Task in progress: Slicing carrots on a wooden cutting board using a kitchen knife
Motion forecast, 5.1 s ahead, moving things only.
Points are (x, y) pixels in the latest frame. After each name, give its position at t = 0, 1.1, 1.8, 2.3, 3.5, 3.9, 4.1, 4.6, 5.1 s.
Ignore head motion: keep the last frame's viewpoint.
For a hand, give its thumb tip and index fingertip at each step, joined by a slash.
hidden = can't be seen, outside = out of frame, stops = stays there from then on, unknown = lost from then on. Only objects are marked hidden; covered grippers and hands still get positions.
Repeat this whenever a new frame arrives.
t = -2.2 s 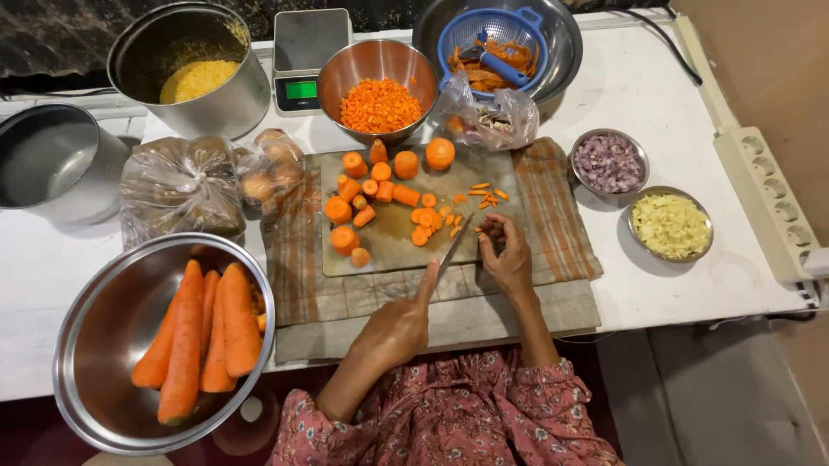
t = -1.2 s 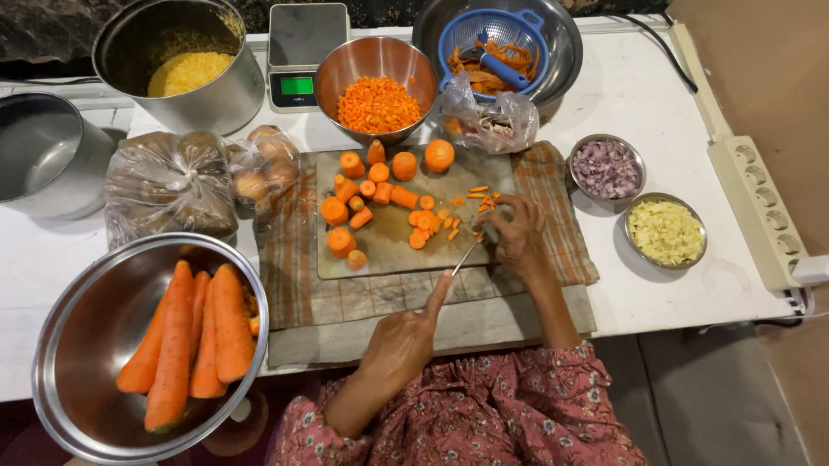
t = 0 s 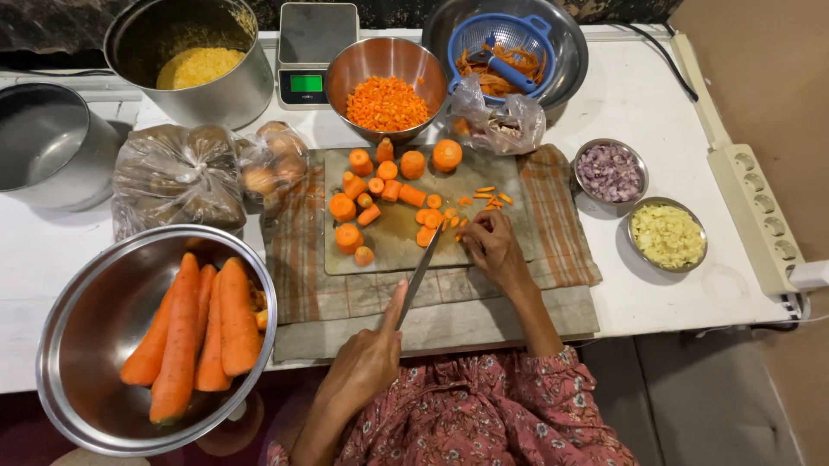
kitchen knife: (417, 278) (457, 260) (440, 261) (415, 265) (412, 271) (432, 262) (443, 258) (450, 257) (457, 252)
small bunch of cut carrot bits: (461, 237) (466, 239) (465, 226) (490, 232) (458, 234) (461, 235) (462, 235) (460, 234) (476, 233)
left hand: (399, 341)/(398, 282) (423, 335)/(446, 270) (418, 323)/(428, 269) (399, 328)/(398, 270) (396, 337)/(393, 279) (407, 335)/(413, 276) (408, 338)/(427, 271) (418, 328)/(437, 268) (424, 327)/(439, 268)
right hand: (463, 238)/(460, 231) (473, 243)/(477, 238) (464, 245)/(463, 234) (491, 247)/(501, 221) (460, 240)/(465, 232) (466, 245)/(468, 233) (465, 242)/(470, 233) (464, 244)/(468, 238) (480, 243)/(481, 236)

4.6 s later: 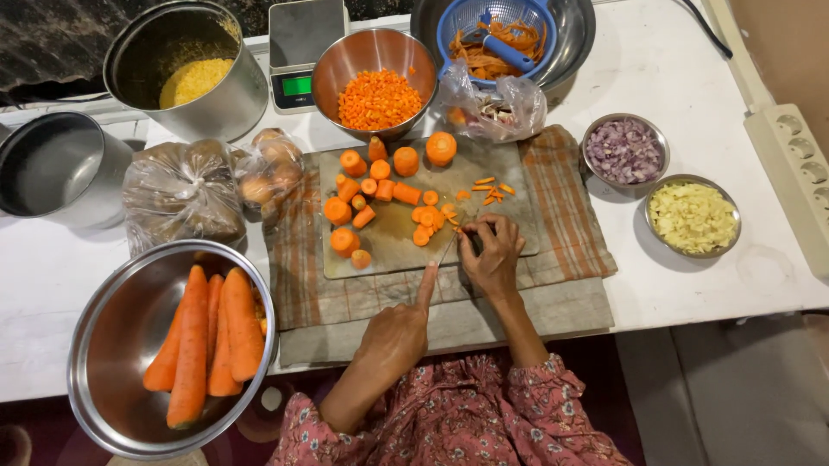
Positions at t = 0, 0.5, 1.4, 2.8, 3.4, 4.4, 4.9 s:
kitchen knife: (442, 255) (446, 250) (460, 256) (409, 267) (436, 257) (430, 260) (408, 273)
small bunch of cut carrot bits: (457, 228) (475, 226) (473, 229) (454, 217) (457, 235) (462, 233) hidden
left hand: (411, 329)/(429, 267) (415, 329)/(429, 268) (429, 329)/(446, 272) (394, 335)/(390, 277) (405, 339)/(419, 269) (411, 330)/(420, 272) (395, 336)/(391, 278)
right hand: (463, 238)/(467, 232) (479, 236)/(480, 228) (492, 225)/(481, 227) (457, 227)/(460, 220) (455, 237)/(461, 231) (470, 233)/(472, 232) (457, 234)/(457, 230)

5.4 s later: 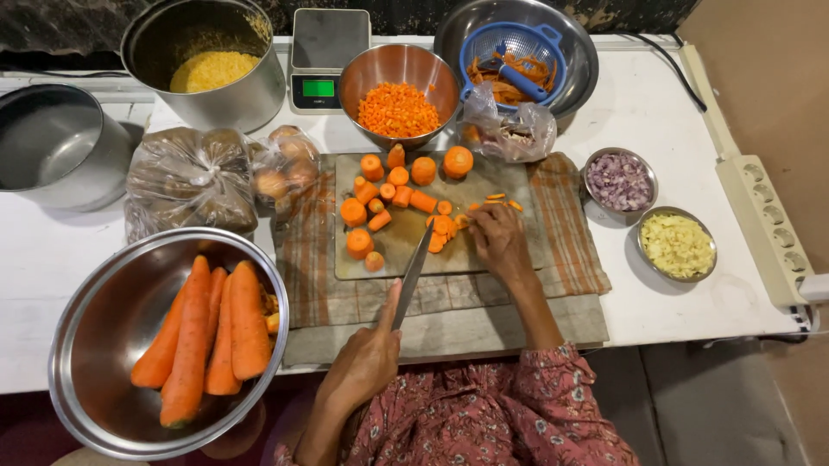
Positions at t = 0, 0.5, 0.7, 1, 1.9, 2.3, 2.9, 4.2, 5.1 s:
kitchen knife: (413, 272) (413, 270) (420, 270) (428, 272) (443, 267) (459, 263) (478, 269) (431, 271) (373, 270)
left hand: (398, 340)/(392, 280) (400, 336)/(397, 278) (405, 337)/(403, 278) (413, 339)/(407, 281) (425, 337)/(424, 277) (440, 328)/(447, 275) (438, 348)/(462, 279) (418, 329)/(413, 273) (377, 316)/(356, 272)
right hand: (472, 227)/(469, 214) (467, 239)/(468, 234) (472, 245)/(473, 236) (486, 251)/(483, 229) (492, 255)/(491, 248) (487, 253)/(489, 238) (489, 253)/(496, 234) (481, 250)/(480, 242) (491, 245)/(496, 219)

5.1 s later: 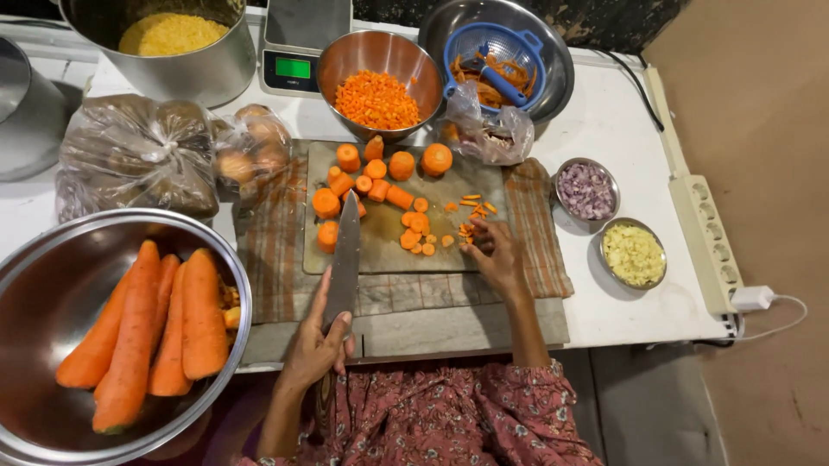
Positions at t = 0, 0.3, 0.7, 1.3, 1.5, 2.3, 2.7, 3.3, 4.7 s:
small bunch of cut carrot bits: (466, 234) (467, 232) (471, 235) (476, 219) (475, 220) (407, 77) hidden hidden hidden
right hand: (465, 247)/(472, 221) (461, 245)/(459, 220) (465, 241)/(463, 231) (469, 230)/(467, 225) (474, 216)/(473, 212) (414, 79)/(405, 71) (463, 147)/(458, 143) (472, 254)/(478, 221) (433, 114)/(434, 110)

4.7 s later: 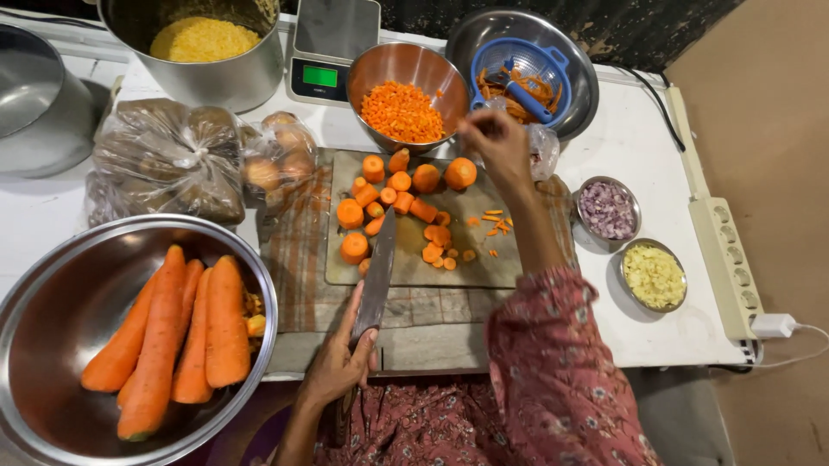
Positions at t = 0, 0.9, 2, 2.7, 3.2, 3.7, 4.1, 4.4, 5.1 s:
kitchen knife: (377, 277) (379, 276) (377, 280) (378, 277) (379, 278) (380, 278) (427, 290) (473, 295) (454, 264)
round carrot slice: hidden hidden (444, 236) (450, 240) (465, 232) (486, 256) (500, 260) (523, 260) (484, 261)
left hand: (375, 334)/(360, 284) (377, 332)/(363, 283) (376, 333)/(362, 284) (378, 332)/(361, 283) (378, 333)/(362, 283) (379, 333)/(363, 284) (414, 348)/(401, 294) (460, 329)/(450, 287) (436, 320)/(441, 266)
right hand: (461, 129)/(462, 124) (490, 256)/(487, 246) (441, 126)/(438, 112) (446, 238)/(444, 224) (461, 233)/(464, 227) (481, 257)/(481, 249) (500, 259)/(498, 253) (519, 260)/(521, 253) (480, 261)/(482, 251)

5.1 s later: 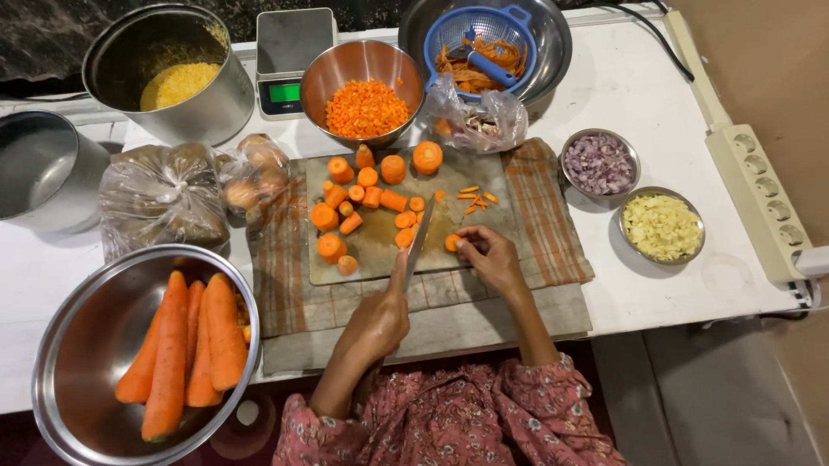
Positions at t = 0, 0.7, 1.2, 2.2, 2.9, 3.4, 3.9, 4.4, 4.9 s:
kitchen knife: (414, 250) (431, 262) (436, 264) (440, 249) (435, 261) (440, 260) (438, 253) (438, 261) (445, 255)
left hand: (401, 307)/(403, 253) (403, 343)/(415, 278) (411, 344)/(421, 279) (419, 322)/(426, 264) (414, 340)/(421, 276) (421, 333)/(427, 273) (414, 326)/(422, 264) (413, 342)/(422, 278) (423, 332)/(433, 272)

